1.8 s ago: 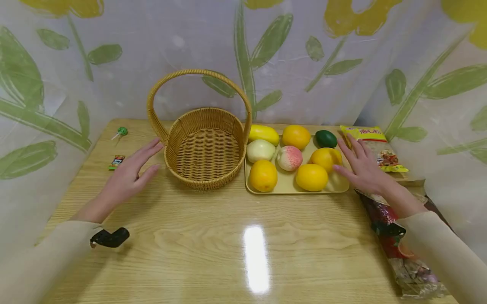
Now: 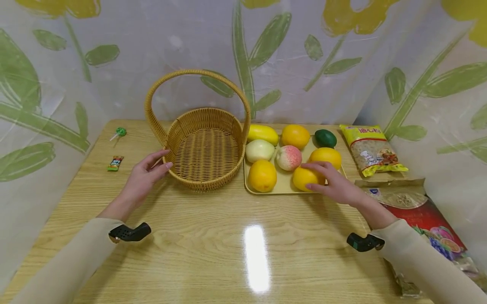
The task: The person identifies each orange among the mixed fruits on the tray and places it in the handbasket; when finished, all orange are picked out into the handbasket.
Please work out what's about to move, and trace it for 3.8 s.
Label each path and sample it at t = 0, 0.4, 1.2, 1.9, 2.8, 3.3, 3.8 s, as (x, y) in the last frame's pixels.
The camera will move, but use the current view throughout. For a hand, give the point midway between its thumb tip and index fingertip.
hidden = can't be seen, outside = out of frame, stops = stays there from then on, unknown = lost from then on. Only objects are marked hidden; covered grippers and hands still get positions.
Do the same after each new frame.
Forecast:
orange: (308, 178) (308, 178) (288, 156) (212, 134) (194, 131) (193, 132) (189, 133)
right hand: (296, 176) (296, 176) (279, 146) (202, 122) (191, 124) (187, 121) (206, 138)

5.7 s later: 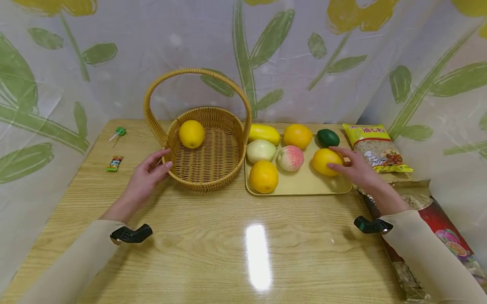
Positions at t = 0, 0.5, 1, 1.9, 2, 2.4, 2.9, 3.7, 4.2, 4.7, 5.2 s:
orange: (327, 162) (326, 164) (326, 165) (325, 157) (325, 155) (321, 150) (300, 151) (247, 151) (214, 128) (215, 124) (216, 133)
right hand: (321, 155) (318, 157) (318, 157) (319, 147) (319, 145) (318, 140) (297, 141) (240, 138) (204, 117) (207, 113) (210, 123)

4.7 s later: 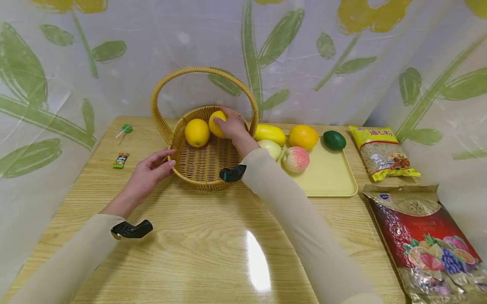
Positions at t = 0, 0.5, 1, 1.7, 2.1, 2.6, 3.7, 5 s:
right hand: (214, 113) (215, 122) (215, 120) (204, 126) (255, 148) (313, 147) (262, 169) (263, 173)

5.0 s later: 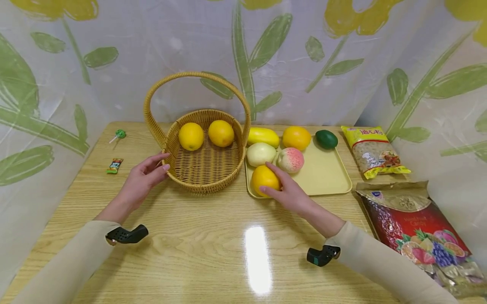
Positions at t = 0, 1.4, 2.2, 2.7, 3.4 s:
orange: (266, 181) (215, 141) (186, 157) (191, 162) (186, 163)
right hand: (257, 174) (203, 138) (175, 154) (184, 158) (184, 158)

